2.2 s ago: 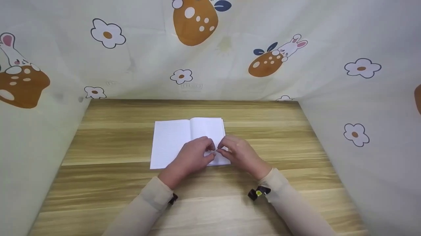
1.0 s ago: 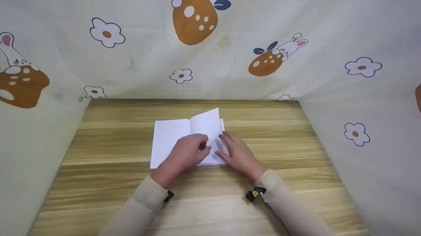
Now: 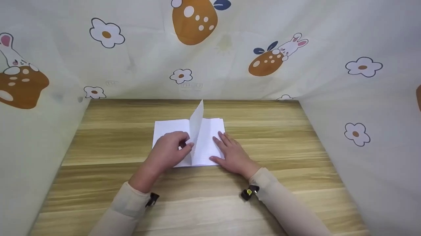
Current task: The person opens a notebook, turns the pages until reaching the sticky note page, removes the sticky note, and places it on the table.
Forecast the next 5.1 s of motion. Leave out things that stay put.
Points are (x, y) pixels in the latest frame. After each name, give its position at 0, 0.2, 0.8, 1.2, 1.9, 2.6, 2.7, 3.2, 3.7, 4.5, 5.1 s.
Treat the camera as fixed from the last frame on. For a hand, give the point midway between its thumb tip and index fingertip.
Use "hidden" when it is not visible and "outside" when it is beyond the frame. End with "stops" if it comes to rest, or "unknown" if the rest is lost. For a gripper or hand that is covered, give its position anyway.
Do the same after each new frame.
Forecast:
left hand: (187, 148) (179, 151) (158, 159) (153, 166) (149, 168) (147, 171) (148, 169) (154, 155) (183, 145) unknown

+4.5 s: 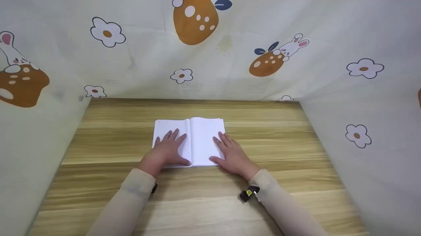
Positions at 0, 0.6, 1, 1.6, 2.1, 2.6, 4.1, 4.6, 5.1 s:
right hand: (210, 149) (210, 158) (211, 159) (211, 161) (211, 162) (215, 162) (214, 155) stops

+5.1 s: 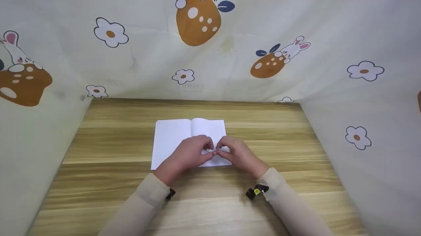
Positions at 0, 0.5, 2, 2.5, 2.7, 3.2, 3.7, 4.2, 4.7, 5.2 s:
left hand: (211, 154) (209, 153) (187, 153) (175, 154) (170, 155) (153, 164) (149, 168) (150, 165) (184, 144) (189, 146)

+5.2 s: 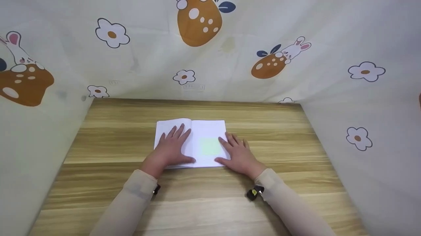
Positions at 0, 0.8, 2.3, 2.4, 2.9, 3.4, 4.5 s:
right hand: (215, 150) (215, 150) (202, 150) stops

